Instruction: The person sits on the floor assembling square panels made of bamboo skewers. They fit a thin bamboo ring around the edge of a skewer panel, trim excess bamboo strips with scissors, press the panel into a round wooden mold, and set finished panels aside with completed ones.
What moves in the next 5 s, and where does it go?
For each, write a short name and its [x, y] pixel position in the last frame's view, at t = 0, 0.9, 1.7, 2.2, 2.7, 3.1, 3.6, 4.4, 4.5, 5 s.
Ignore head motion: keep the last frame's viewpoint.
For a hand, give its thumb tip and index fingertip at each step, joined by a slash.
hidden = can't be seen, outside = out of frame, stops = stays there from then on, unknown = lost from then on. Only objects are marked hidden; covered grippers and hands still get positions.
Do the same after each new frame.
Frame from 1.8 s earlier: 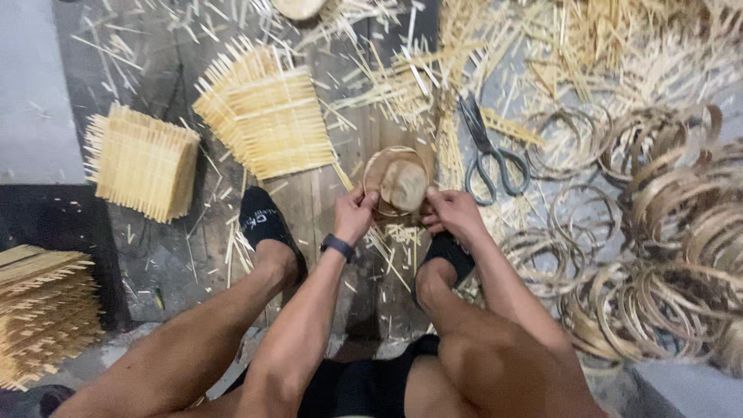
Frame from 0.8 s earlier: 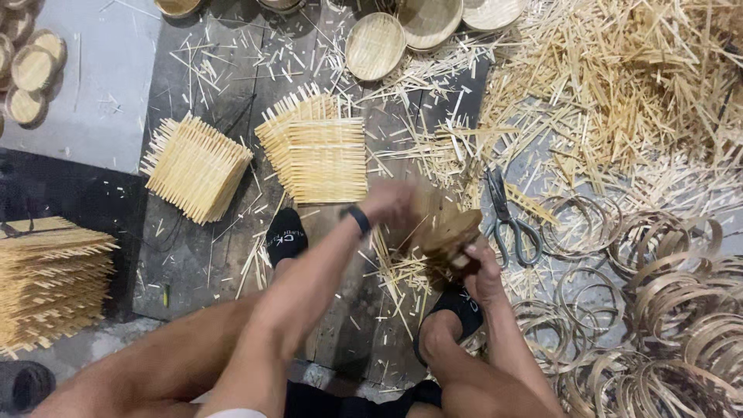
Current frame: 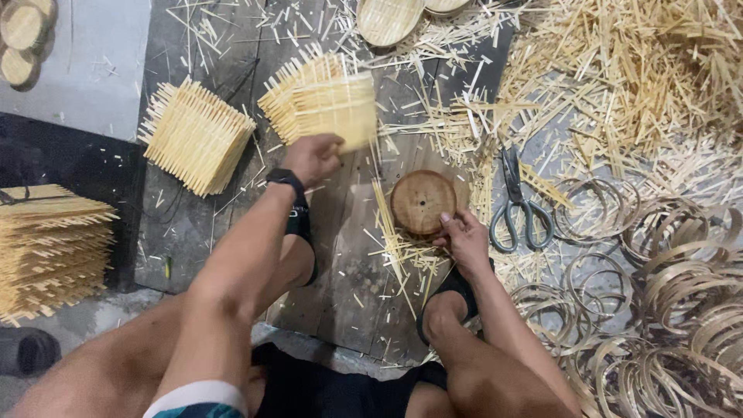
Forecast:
woven bamboo skewer panel: [337, 111] [422, 206] [427, 213] stops
thin bamboo ring: hidden hidden [605, 220] [517, 262] [468, 274] [451, 197] [445, 233] [425, 207] stops
left hand: [330, 154]/[334, 138] [390, 207]/[383, 201] [372, 180]/[355, 155] [488, 205]/[496, 219] [421, 162]/[439, 224] [389, 142]/[420, 142] [438, 172]/[428, 184] [394, 192]/[393, 185] stops
right hand: [445, 214]/[447, 208] [443, 228]/[456, 228] [588, 232]/[584, 230] [542, 255]/[560, 223] [450, 226]/[459, 232] [530, 186]/[497, 193] [491, 193]/[506, 233] [460, 207]/[466, 204] stops

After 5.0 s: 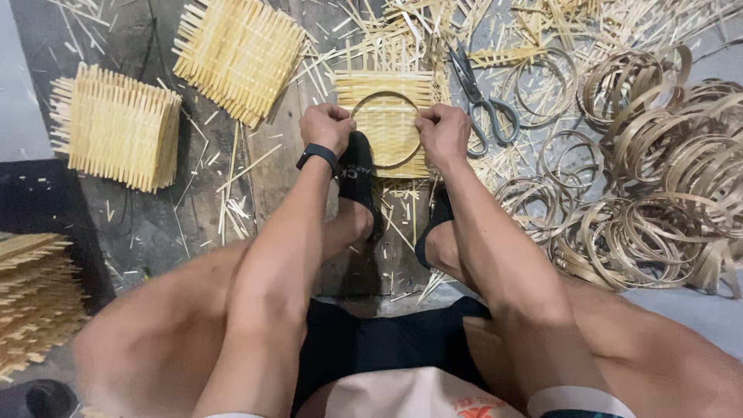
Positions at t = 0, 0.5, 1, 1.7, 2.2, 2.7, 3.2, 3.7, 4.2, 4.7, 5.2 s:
round wooden mold: hidden hidden hidden hidden hidden hidden hidden hidden hidden [404, 99] [385, 135]
woven bamboo skewer panel: [384, 124] [384, 124] [385, 122] [395, 117] [396, 119] [395, 115] [379, 122] [377, 121] [379, 130] [417, 103] [404, 116]
left hand: [351, 122]/[345, 116] [351, 122]/[345, 116] [353, 122]/[351, 118] [390, 98]/[386, 95] [391, 92]/[380, 98] [386, 89]/[364, 75] [351, 116]/[350, 126] [350, 116]/[351, 117] [356, 113]/[346, 120] [385, 130]/[396, 120] [402, 153]/[364, 107]
right hand: [421, 120]/[424, 116] [420, 120]/[424, 117] [425, 122]/[428, 119] [384, 169]/[384, 184] [416, 125]/[420, 131] [396, 80]/[411, 91] [361, 94]/[383, 102] [362, 113]/[366, 101] [371, 92]/[372, 74] [535, 142]/[542, 135] [471, 153]/[480, 134]

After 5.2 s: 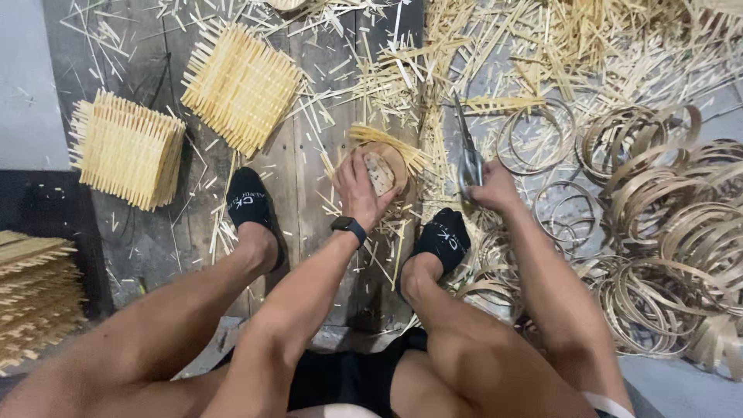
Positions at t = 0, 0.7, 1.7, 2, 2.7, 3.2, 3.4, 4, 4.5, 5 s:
large metal scissors: [469, 154] [450, 179] [460, 165] [451, 166] [441, 158] [452, 166] [451, 160] [450, 161] [461, 154] [493, 148]
left hand: [395, 190]/[358, 144] [396, 179]/[373, 144] [380, 185]/[393, 145] [395, 180]/[379, 142] [396, 192]/[384, 147] [391, 186]/[384, 144] [391, 185]/[386, 149] [397, 192]/[397, 159] [395, 194]/[400, 168] [384, 168]/[378, 148]
right hand: [470, 193]/[480, 173] [454, 200]/[480, 199] [469, 182]/[496, 170] [467, 179]/[481, 169] [456, 182]/[478, 165] [468, 182]/[481, 166] [469, 180]/[480, 161] [469, 180]/[476, 162] [469, 172]/[487, 165] [471, 165]/[502, 165]

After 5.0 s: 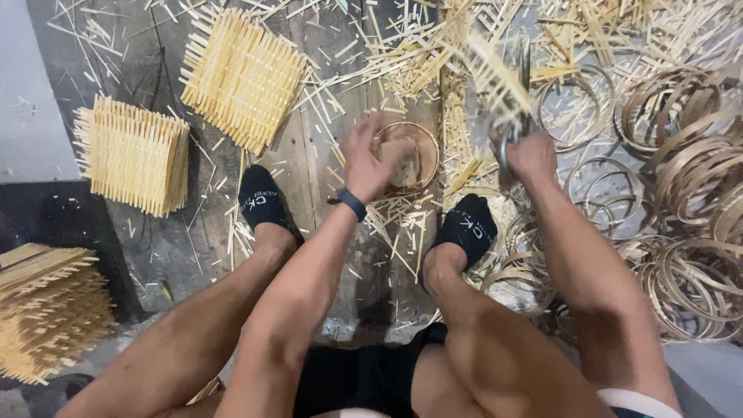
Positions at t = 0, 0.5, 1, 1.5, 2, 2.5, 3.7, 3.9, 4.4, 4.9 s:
round wooden mold: [405, 158] [414, 178] [412, 164] [407, 167] [422, 163] [423, 162] [396, 147] [398, 148] hidden hidden
woven bamboo skewer panel: [405, 158] [417, 172] [412, 166] [407, 169] [418, 154] [399, 135] hidden hidden hidden hidden
thin bamboo ring: [405, 158] [417, 172] [412, 166] [407, 169] [418, 154] [399, 135] hidden hidden hidden hidden
woven bamboo skewer panel: [243, 79] [243, 79] [243, 79] [243, 79] [243, 79] [243, 79] [235, 60] [237, 60] [364, 118] [393, 156]
left hand: [399, 151]/[391, 130] [409, 142]/[410, 134] [380, 150]/[388, 149] [386, 181]/[387, 173] [405, 133]/[408, 125] [383, 98]/[384, 114] [284, 107]/[253, 80] [272, 113]/[258, 96] [323, 164]/[346, 145] [362, 156]/[352, 145]
right hand: [493, 141]/[527, 138] [440, 162]/[445, 157] [442, 170]/[438, 177] [436, 171]/[438, 178] [412, 160]/[423, 156] [436, 150]/[428, 145] [424, 150]/[418, 149] [426, 152]/[420, 153] [450, 142]/[438, 140] [428, 160]/[437, 158]

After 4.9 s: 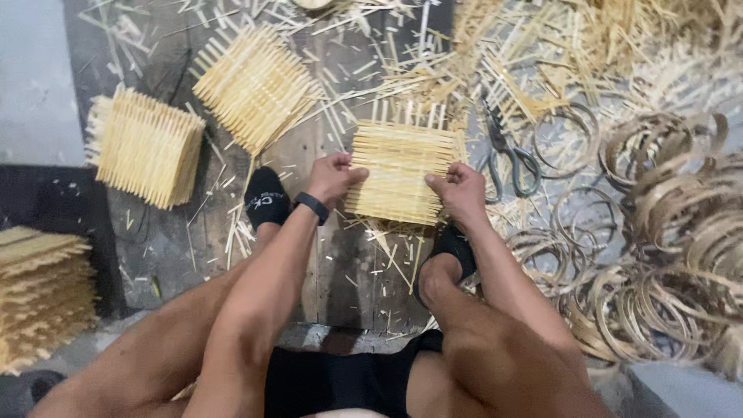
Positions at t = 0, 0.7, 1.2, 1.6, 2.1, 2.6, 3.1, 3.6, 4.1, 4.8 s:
woven bamboo skewer panel: [399, 170] [404, 176] [404, 176] [404, 176] [404, 176] [404, 176] [404, 176] [404, 176] [400, 171] [415, 174]
thin bamboo ring: hidden [568, 147] [495, 172] [433, 187] [417, 156] [403, 174] [402, 170] [409, 171] [406, 178] [412, 181]
left hand: [366, 170]/[357, 159] [350, 151]/[324, 129] [430, 106]/[451, 115] [413, 119]/[399, 149] [377, 124]/[376, 124] [367, 161]/[363, 155] [367, 160]/[362, 158] [374, 154]/[375, 149] [374, 164]/[372, 158] [420, 140]/[409, 146]
right hand: [428, 178]/[437, 177] [565, 165]/[566, 159] [573, 162]/[550, 166] [488, 117]/[500, 158] [464, 143]/[466, 136] [438, 164]/[442, 157] [436, 159]/[442, 153] [443, 162]/[449, 154] [440, 167]/[446, 159] [399, 213]/[398, 225]

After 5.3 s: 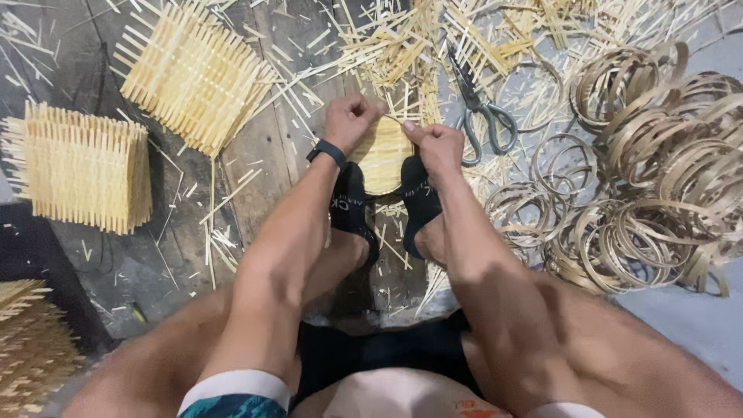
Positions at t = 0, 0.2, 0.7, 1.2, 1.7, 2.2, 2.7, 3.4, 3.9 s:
round wooden mold: hidden hidden [372, 153] [372, 143] [375, 138] [380, 140] [377, 138] [380, 139] [370, 132]
large metal scissors: [476, 106] [476, 106] [465, 98] [471, 126] [450, 153] [428, 133] [435, 123] [428, 116] [436, 119]
woven bamboo skewer panel: [384, 149] [383, 159] [382, 176] [385, 151] [386, 140] [388, 138] [379, 141] [385, 136] [379, 131]
thin bamboo ring: [382, 156] [376, 151] [373, 149] [370, 147] [374, 138] [380, 140] [377, 138] [378, 139] [370, 132]
left hand: [383, 105]/[365, 118] [386, 122]/[368, 111] [370, 193]/[379, 184] [379, 172]/[384, 125] [388, 163]/[366, 117] [391, 163]/[372, 120] [376, 166]/[390, 118] [371, 152]/[385, 118] [376, 166]/[386, 123]
right hand: [406, 126]/[411, 141] [455, 101]/[462, 103] [471, 139]/[489, 120] [465, 160]/[474, 150] [449, 177]/[465, 160] [448, 153]/[470, 138] [455, 141]/[471, 130] [450, 131]/[470, 116] [451, 130]/[468, 115]

